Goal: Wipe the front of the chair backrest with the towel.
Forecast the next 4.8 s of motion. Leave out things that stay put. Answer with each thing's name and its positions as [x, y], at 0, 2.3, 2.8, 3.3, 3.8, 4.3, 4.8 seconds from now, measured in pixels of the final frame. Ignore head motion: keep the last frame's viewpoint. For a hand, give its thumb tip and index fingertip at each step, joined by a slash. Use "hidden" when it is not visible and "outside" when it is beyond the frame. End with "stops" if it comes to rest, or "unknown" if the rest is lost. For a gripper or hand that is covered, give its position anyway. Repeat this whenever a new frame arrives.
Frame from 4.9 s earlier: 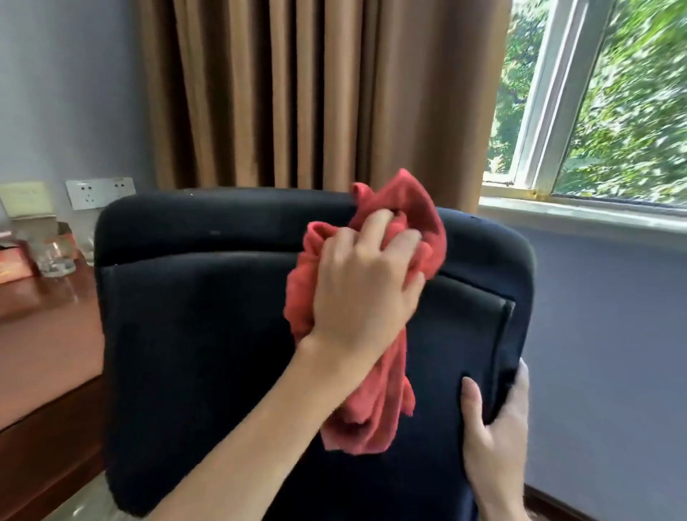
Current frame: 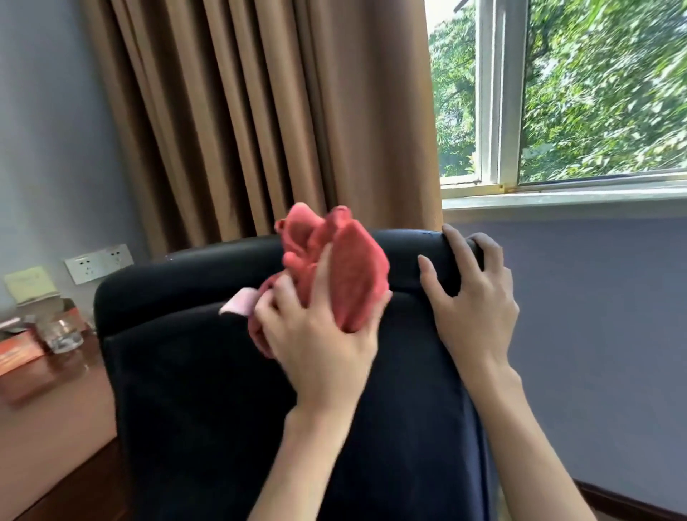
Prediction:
red towel: [327, 274] hidden [438, 448] [446, 307] [352, 350] [376, 514] outside

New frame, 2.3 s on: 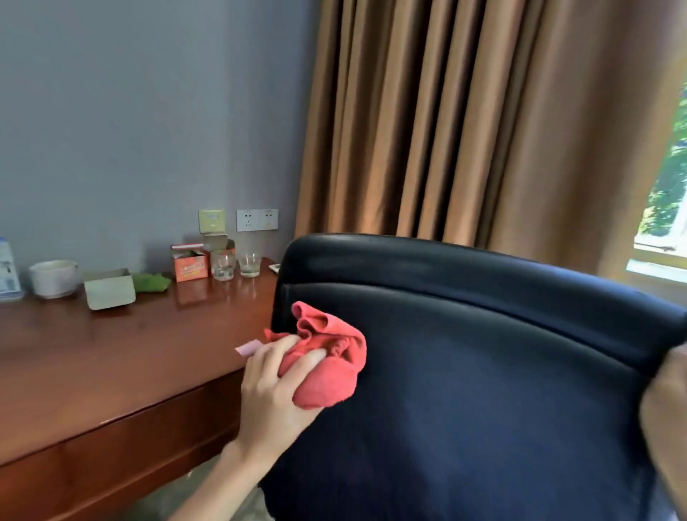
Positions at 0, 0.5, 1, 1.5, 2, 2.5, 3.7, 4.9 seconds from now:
red towel: hidden outside [654, 387] [517, 385] outside [268, 448] [674, 413] outside

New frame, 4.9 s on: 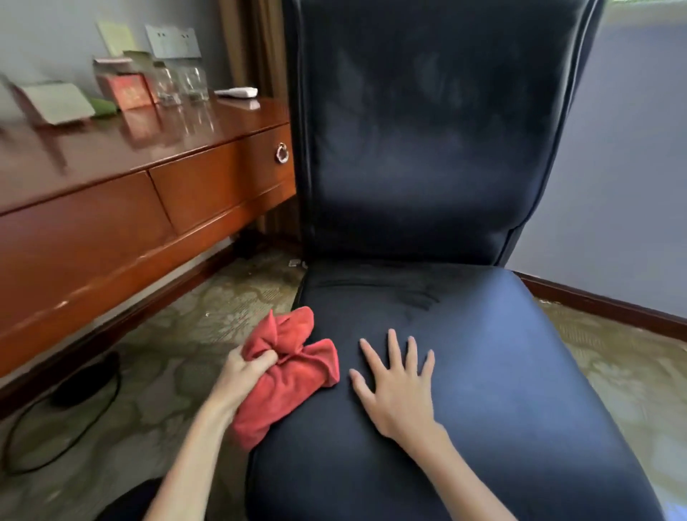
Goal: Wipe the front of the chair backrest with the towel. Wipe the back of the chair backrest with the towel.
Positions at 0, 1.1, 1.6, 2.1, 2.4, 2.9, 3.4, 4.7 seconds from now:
red towel: [282, 371] outside outside [254, 383] [166, 421] [285, 389] [258, 186] outside
black swivel office chair: [429, 242] [352, 281] [350, 312] [366, 346] [340, 325] [339, 279] [332, 306] [375, 290]
left hand: [282, 355]/[278, 350] outside/[212, 472] outside/[135, 459] [256, 400]/[225, 283] [184, 350]/[161, 253] [278, 378]/[303, 360] [219, 182]/[168, 95] outside
right hand: [349, 373]/[358, 349] [490, 400]/[499, 382] [395, 413]/[388, 356] [303, 398]/[315, 342] [315, 399]/[328, 334] [368, 413]/[378, 396] [373, 411]/[381, 378] [337, 426]/[335, 425]

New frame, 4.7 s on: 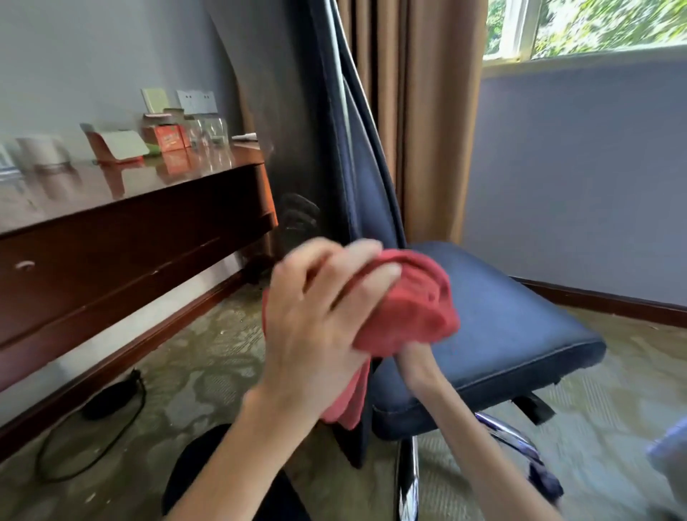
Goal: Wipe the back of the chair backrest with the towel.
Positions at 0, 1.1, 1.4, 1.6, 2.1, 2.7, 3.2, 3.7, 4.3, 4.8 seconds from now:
red towel: [381, 317] [198, 64] [308, 364] [305, 394] [306, 429] [469, 433] outside [613, 90] [581, 375] [617, 284]
black swivel office chair: [386, 242] [348, 274] [340, 273] [341, 279] [351, 276] [363, 216] [444, 221] [423, 210] [473, 177] [473, 177]
left hand: [402, 293]/[396, 259] [186, 33]/outside [312, 373]/[308, 352] [320, 396]/[314, 383] [317, 421]/[312, 399] [459, 427]/[464, 400] outside [643, 21]/outside [603, 375]/[638, 368] [663, 276]/[677, 273]
right hand: [375, 303]/[369, 323] [323, 376]/[345, 313] [328, 386]/[338, 355] [334, 386]/[341, 355] [340, 394]/[347, 362] [471, 251]/[455, 217] [643, 202]/[537, 211] outside/[611, 190] outside/[629, 206] outside/[625, 199]

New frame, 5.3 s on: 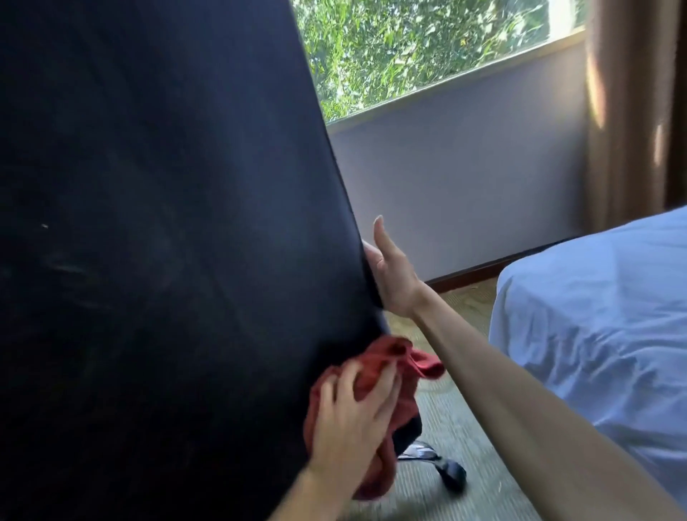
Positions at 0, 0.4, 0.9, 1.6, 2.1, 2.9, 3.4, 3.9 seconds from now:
red towel: [376, 403] [270, 343] [244, 335] [124, 275] outside outside [316, 481] outside
left hand: [371, 379]/[387, 358] [265, 311]/[295, 299] [272, 339]/[271, 318] [122, 238]/[128, 211] outside outside [304, 458]/[320, 447] outside
right hand: [372, 219]/[328, 239] [350, 229]/[317, 248] [202, 106]/[221, 20] [172, 107]/[174, 21] [172, 131]/[174, 44] [222, 258]/[208, 203] [254, 248]/[230, 204] [251, 253]/[228, 203]

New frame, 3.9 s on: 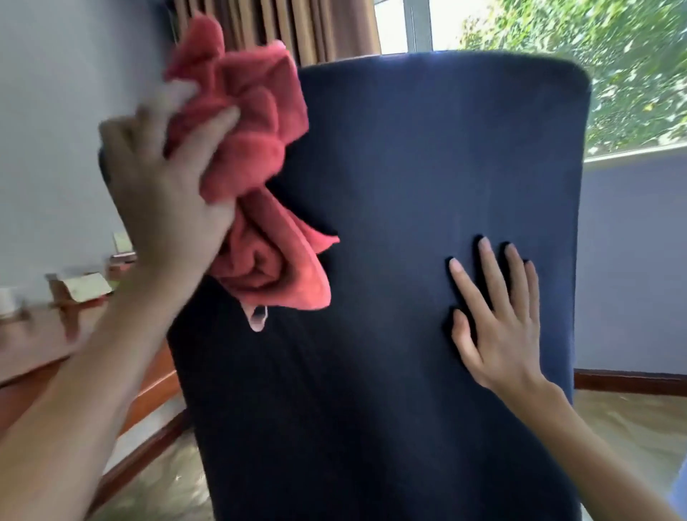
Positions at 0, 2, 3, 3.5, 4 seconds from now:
red towel: [252, 172] [261, 378] [389, 505] [417, 426] outside
left hand: [214, 148]/[215, 106] [272, 357]/[274, 340] [389, 496]/[408, 491] [423, 396]/[442, 379] [506, 514]/[498, 515]
right hand: [460, 301]/[459, 254] [381, 246]/[371, 192] [397, 243]/[388, 195] [401, 243]/[389, 196] [428, 313]/[425, 267]

